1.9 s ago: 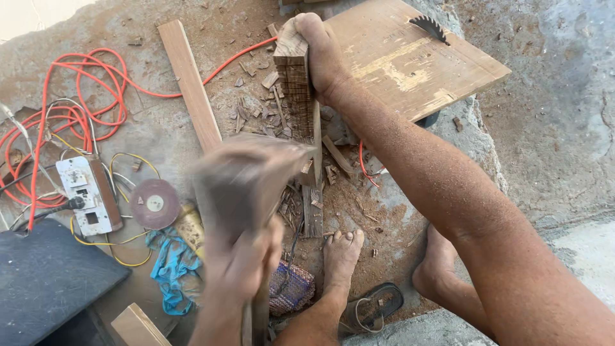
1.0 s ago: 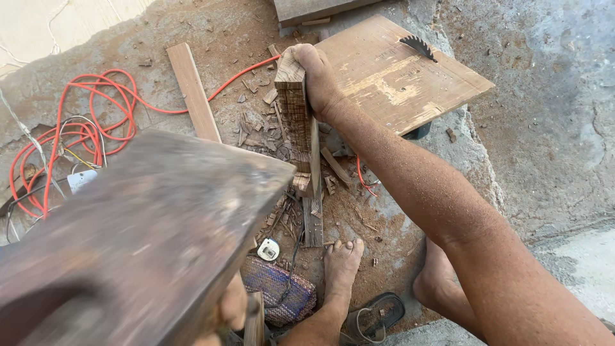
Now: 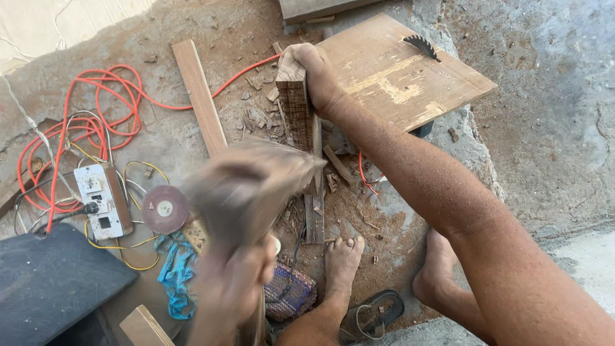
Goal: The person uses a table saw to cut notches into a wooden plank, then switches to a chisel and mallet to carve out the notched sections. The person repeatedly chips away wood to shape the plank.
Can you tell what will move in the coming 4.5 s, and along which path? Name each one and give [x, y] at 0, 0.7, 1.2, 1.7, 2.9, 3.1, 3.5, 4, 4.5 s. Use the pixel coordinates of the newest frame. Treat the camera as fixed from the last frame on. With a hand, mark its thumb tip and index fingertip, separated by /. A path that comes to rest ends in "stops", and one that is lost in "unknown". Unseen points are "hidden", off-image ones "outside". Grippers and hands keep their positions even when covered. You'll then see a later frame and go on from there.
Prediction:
steel adze with wooden handle: [245, 202] [109, 231] [302, 206] [211, 307] [301, 188] [302, 198] [349, 215] [366, 215] [289, 189]
thick notched wooden plank: [297, 113] [301, 116] [312, 118] [305, 125] [301, 119] [299, 121] [333, 143] [336, 144] [309, 131]
left hand: [283, 214]/[284, 193] [218, 245]/[237, 217] [301, 217]/[300, 202] [215, 277]/[218, 236] [303, 212]/[297, 196] [302, 219]/[297, 200] [348, 241]/[331, 217] [360, 246]/[351, 218] [290, 216]/[288, 187]
right hand: [298, 53]/[285, 75] [303, 53]/[291, 74] [302, 50]/[289, 62] [307, 56]/[291, 73] [303, 51]/[293, 70] [296, 59]/[287, 76] [351, 71]/[337, 98] [369, 77]/[354, 110] [304, 61]/[292, 79]

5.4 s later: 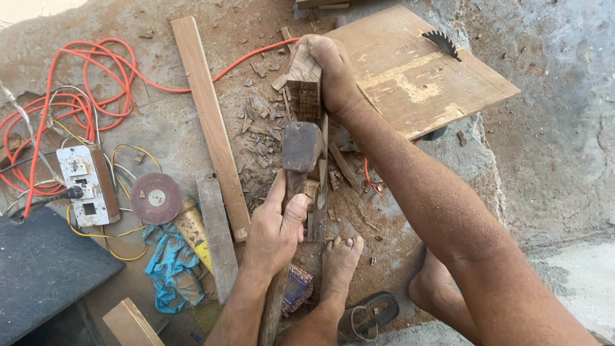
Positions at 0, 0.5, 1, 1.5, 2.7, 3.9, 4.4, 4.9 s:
steel adze with wooden handle: [300, 163] [295, 168] [302, 164] [299, 176] [300, 183] [312, 217] [310, 207] [308, 199]
thick notched wooden plank: [305, 108] [305, 111] [303, 111] [320, 128] [316, 124] [307, 114] [312, 145] [315, 138]
left hand: [302, 192]/[288, 159] [297, 199]/[290, 170] [307, 192]/[296, 158] [305, 208]/[298, 174] [299, 219]/[290, 184] [307, 253]/[291, 208] [310, 230]/[297, 197] [311, 229]/[298, 197]
right hand: [315, 47]/[295, 69] [312, 52]/[294, 73] [310, 52]/[292, 73] [327, 67]/[309, 75] [326, 68]/[308, 86] [327, 47]/[297, 73] [319, 82]/[298, 91] [328, 91]/[306, 105]

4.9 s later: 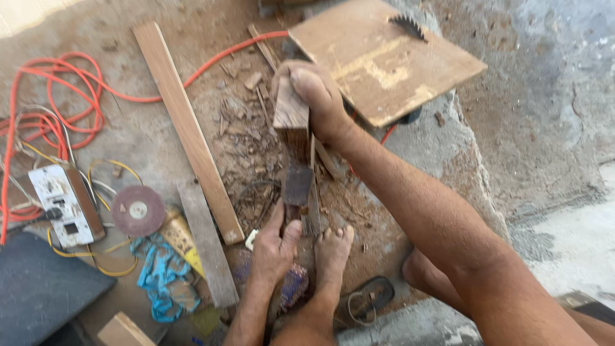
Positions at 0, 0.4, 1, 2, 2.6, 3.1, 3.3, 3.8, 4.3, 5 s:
steel adze with wooden handle: [296, 195] [268, 188] [255, 199] [203, 227] [229, 257] [180, 250] [299, 178] [283, 199] [286, 199] [204, 244]
thick notched wooden plank: [295, 133] [307, 118] [304, 110] [309, 93] [296, 117] [303, 111] [303, 108] [341, 140] [333, 119] [307, 97]
left hand: [301, 223]/[287, 193] [275, 221]/[273, 189] [270, 239]/[276, 208] [270, 249]/[279, 233] [281, 232]/[286, 210] [272, 218]/[279, 190] [296, 207]/[296, 188] [272, 215]/[288, 202] [279, 233]/[279, 199] [277, 234]/[287, 196]
right hand: [302, 84]/[285, 101] [317, 45]/[296, 64] [309, 38]/[290, 60] [313, 44]/[296, 56] [302, 55]/[287, 73] [305, 55]/[289, 72] [307, 49]/[292, 68] [366, 76]/[346, 103] [349, 51]/[328, 75] [318, 32]/[297, 51]

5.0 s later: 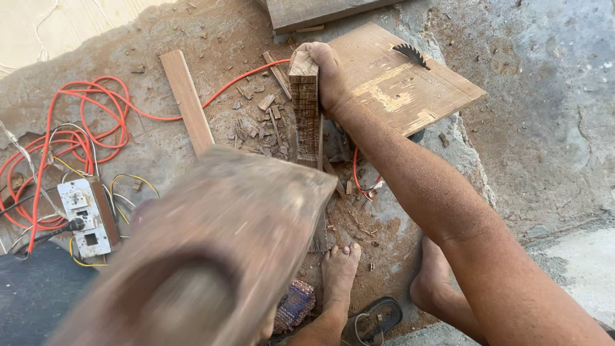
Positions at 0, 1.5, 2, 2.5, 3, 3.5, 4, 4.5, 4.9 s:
steel adze with wooden handle: [207, 259] [295, 193] [144, 240] [295, 198] [234, 221] [294, 221] [229, 294] [300, 214] [269, 185]
thick notched wooden plank: [306, 111] [315, 105] [313, 120] [315, 119] [315, 121] [296, 133] [313, 129] [303, 129] [305, 126]
left hand: [277, 248]/[286, 209] [296, 223]/[300, 219] [279, 226]/[281, 208] [294, 225]/[302, 221] [284, 233]/[283, 226] [295, 237]/[297, 240] [274, 236]/[277, 235] [300, 244]/[297, 243] [273, 222]/[287, 227]
right hand: [313, 48]/[295, 67] [329, 47]/[312, 67] [325, 56]/[306, 74] [332, 49]/[311, 64] [328, 58]/[309, 73] [305, 69]/[288, 79] [325, 62]/[307, 75] [306, 67]/[290, 81] [312, 65]/[294, 81]

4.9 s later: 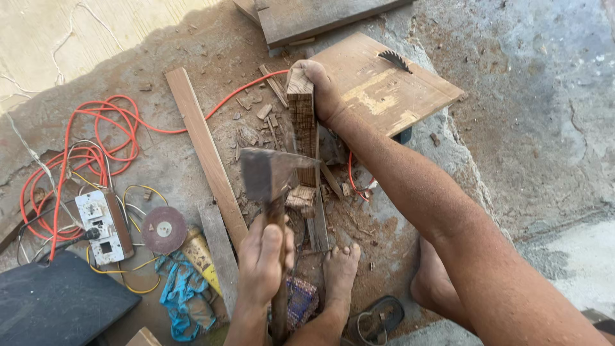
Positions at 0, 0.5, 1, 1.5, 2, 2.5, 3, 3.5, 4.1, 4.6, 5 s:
steel adze with wooden handle: [269, 185] [304, 202] [276, 190] [304, 194] [279, 195] [306, 196] [351, 225] [362, 223] [246, 216] [305, 213] [199, 268]
thick notched wooden plank: [304, 130] [304, 127] [307, 133] [305, 127] [307, 131] [307, 127] [338, 142] [340, 137] [311, 113] [298, 138] [306, 126]
left hand: [272, 218]/[286, 224] [300, 226]/[300, 232] [279, 227]/[292, 229] [301, 230]/[299, 239] [276, 228]/[289, 231] [306, 229]/[305, 235] [341, 247]/[330, 239] [348, 254]/[336, 241] [263, 265]/[280, 235] [305, 233]/[310, 230] [296, 245]/[300, 239]
right hand: [307, 73]/[292, 89] [309, 52]/[294, 70] [316, 64]/[300, 81] [309, 61]/[295, 78] [317, 53]/[299, 67] [313, 61]/[296, 72] [342, 67]/[334, 88] [353, 56]/[341, 85] [314, 53]/[300, 73] [297, 60]/[286, 75] [310, 58]/[295, 73]

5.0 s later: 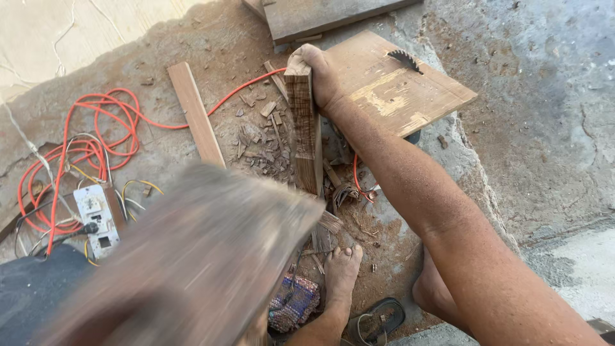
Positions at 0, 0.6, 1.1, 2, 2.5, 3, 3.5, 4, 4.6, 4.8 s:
steel adze with wooden handle: [192, 264] [130, 243] [269, 196] [242, 216] [257, 207] [289, 203] [296, 204] [305, 224] stops
thick notched wooden plank: [303, 120] [310, 131] [310, 127] [314, 111] [312, 111] [311, 125] [317, 107] [345, 132] [347, 126] [344, 126]
left hand: [293, 241]/[297, 235] [238, 256]/[255, 226] [276, 231]/[284, 215] [255, 270]/[266, 246] [264, 265]/[276, 241] [288, 240]/[296, 230] [309, 223]/[309, 218] [310, 242]/[307, 236] stops
right hand: [308, 50]/[293, 65] [314, 54]/[298, 74] [319, 52]/[303, 65] [323, 49]/[306, 63] [321, 46]/[303, 65] [321, 45]/[302, 63] [325, 49]/[308, 63] [355, 44]/[347, 75] stops

